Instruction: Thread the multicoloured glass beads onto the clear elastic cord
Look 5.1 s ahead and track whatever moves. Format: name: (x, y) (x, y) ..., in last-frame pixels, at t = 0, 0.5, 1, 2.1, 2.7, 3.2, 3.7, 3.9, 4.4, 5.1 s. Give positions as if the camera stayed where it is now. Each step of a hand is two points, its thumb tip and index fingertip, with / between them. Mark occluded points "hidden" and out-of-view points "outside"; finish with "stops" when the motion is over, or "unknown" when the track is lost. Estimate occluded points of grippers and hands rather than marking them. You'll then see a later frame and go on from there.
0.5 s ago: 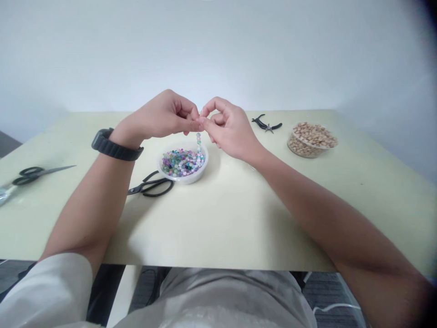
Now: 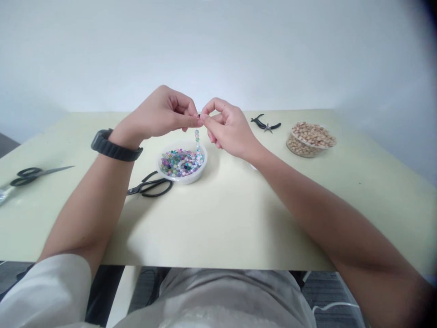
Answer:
clear elastic cord with multicoloured beads: (197, 139) (200, 146) (198, 142) (193, 142) (192, 142) (201, 133) (199, 131) (196, 128) (191, 124) (191, 118)
left hand: (201, 124)/(192, 128) (205, 140)/(198, 141) (202, 131)/(195, 133) (200, 126)/(191, 127) (199, 114)/(187, 116) (202, 120)/(194, 120) (201, 119)/(195, 118) (198, 110)/(187, 105) (188, 100)/(182, 94) (187, 81)/(184, 82)
right hand: (199, 117)/(206, 122) (198, 127)/(208, 135) (202, 125)/(207, 131) (191, 133)/(194, 135) (194, 136)/(194, 137) (198, 114)/(202, 119) (196, 107)/(200, 112) (193, 96)/(194, 101) (178, 79)/(188, 90) (179, 59)/(190, 78)

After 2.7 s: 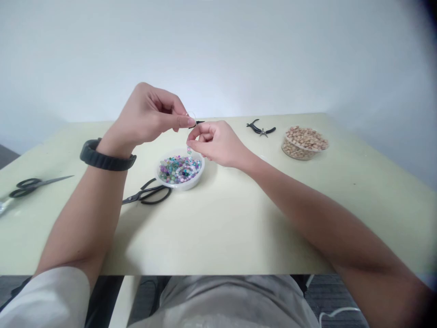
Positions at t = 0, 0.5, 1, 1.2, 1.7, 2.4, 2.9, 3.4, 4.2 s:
clear elastic cord with multicoloured beads: (189, 150) (198, 142) (195, 140) (193, 137) (188, 134) (187, 129) (178, 120) (161, 106) (168, 113)
left hand: (195, 124)/(184, 126) (199, 130)/(191, 130) (197, 129)/(191, 127) (194, 121)/(184, 116) (184, 112)/(178, 107) (182, 96)/(180, 97) (165, 72)/(162, 75) (129, 30)/(131, 28) (154, 58)/(152, 51)
right hand: (191, 145)/(192, 146) (194, 124)/(198, 129) (192, 118)/(196, 123) (189, 109)/(190, 113) (175, 95)/(184, 104) (175, 78)/(185, 94) (181, 86)/(179, 90) (180, 118)/(175, 120) (195, 99)/(181, 65)

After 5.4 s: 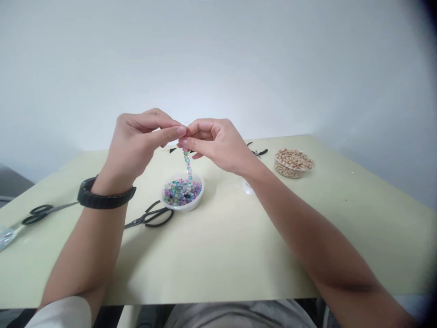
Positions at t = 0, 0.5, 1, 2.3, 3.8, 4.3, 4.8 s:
clear elastic cord with multicoloured beads: (187, 160) (194, 156) (193, 153) (197, 154) (191, 136) (199, 143) (189, 135)
left hand: (184, 131)/(181, 135) (195, 147)/(191, 143) (193, 187)/(184, 182) (194, 184)/(196, 174) (191, 169)/(189, 172) (183, 147)/(184, 149) (166, 123)/(171, 124)
right hand: (178, 141)/(182, 144) (177, 116)/(187, 127) (177, 111)/(189, 122) (189, 109)/(194, 117) (198, 72)/(202, 89) (213, 64)/(218, 83) (213, 67)/(216, 80)

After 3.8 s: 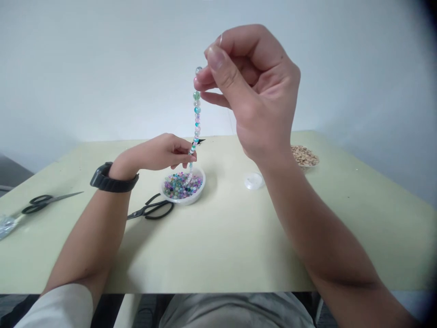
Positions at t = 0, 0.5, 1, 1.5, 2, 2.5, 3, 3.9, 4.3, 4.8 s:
clear elastic cord with multicoloured beads: (197, 126) (206, 133) (195, 124) (197, 129) (196, 128) (194, 144) (193, 162) (190, 155) (191, 157) (187, 160)
left hand: (195, 161)/(192, 165) (187, 137)/(188, 140) (171, 111)/(175, 113) (170, 130)/(178, 129) (187, 157)/(183, 156) (185, 169)/(186, 169) (190, 130)/(196, 146) (190, 160)/(195, 150) (191, 156)/(189, 157) (185, 122)/(182, 130)
right hand: (213, 48)/(215, 68) (228, 40)/(233, 62) (227, 45)/(230, 60) (227, 48)/(230, 63) (217, 48)/(220, 66) (198, 57)/(206, 75) (187, 85)/(190, 95) (172, 121)/(185, 128) (181, 115)/(188, 121) (187, 137)/(189, 137)

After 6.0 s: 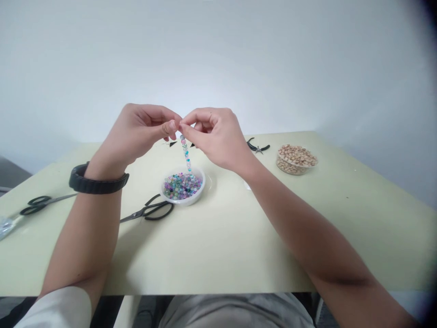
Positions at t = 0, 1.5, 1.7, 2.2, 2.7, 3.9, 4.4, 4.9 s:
left hand: (184, 125)/(182, 130) (176, 121)/(175, 118) (173, 117)/(172, 115) (177, 117)/(175, 114) (184, 127)/(178, 120) (173, 116)/(171, 117) stops
right hand: (177, 127)/(181, 138) (172, 116)/(183, 131) (172, 119)/(181, 130) (163, 116)/(180, 132) (168, 109)/(180, 123) (175, 126)/(185, 136) (190, 122)/(196, 120) (183, 141)/(181, 143)

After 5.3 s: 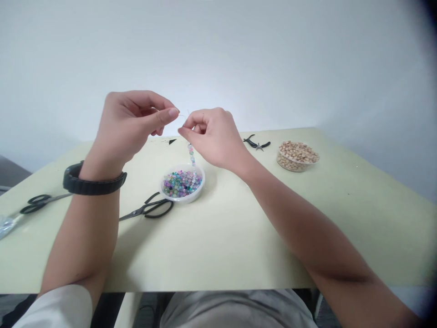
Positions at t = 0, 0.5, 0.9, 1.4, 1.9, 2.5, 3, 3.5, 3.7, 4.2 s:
clear elastic cord with multicoloured beads: (191, 153) (191, 154) (187, 142) (179, 131) (219, 124) (222, 158) (223, 185) hidden hidden hidden
left hand: (179, 115)/(176, 115) (190, 139)/(187, 139) (186, 135)/(182, 138) (178, 126)/(173, 128) (190, 147)/(187, 150) (206, 169)/(205, 174) (217, 185)/(218, 190) (219, 219)/(222, 224) (212, 221)/(215, 220) (211, 214)/(214, 215)
right hand: (182, 129)/(185, 140) (178, 113)/(183, 129) (181, 112)/(183, 126) (196, 96)/(201, 114) (226, 109)/(231, 118) (237, 138)/(256, 143) (224, 149)/(247, 152) (204, 194)/(209, 203) (210, 205)/(214, 215) (210, 204)/(214, 215)

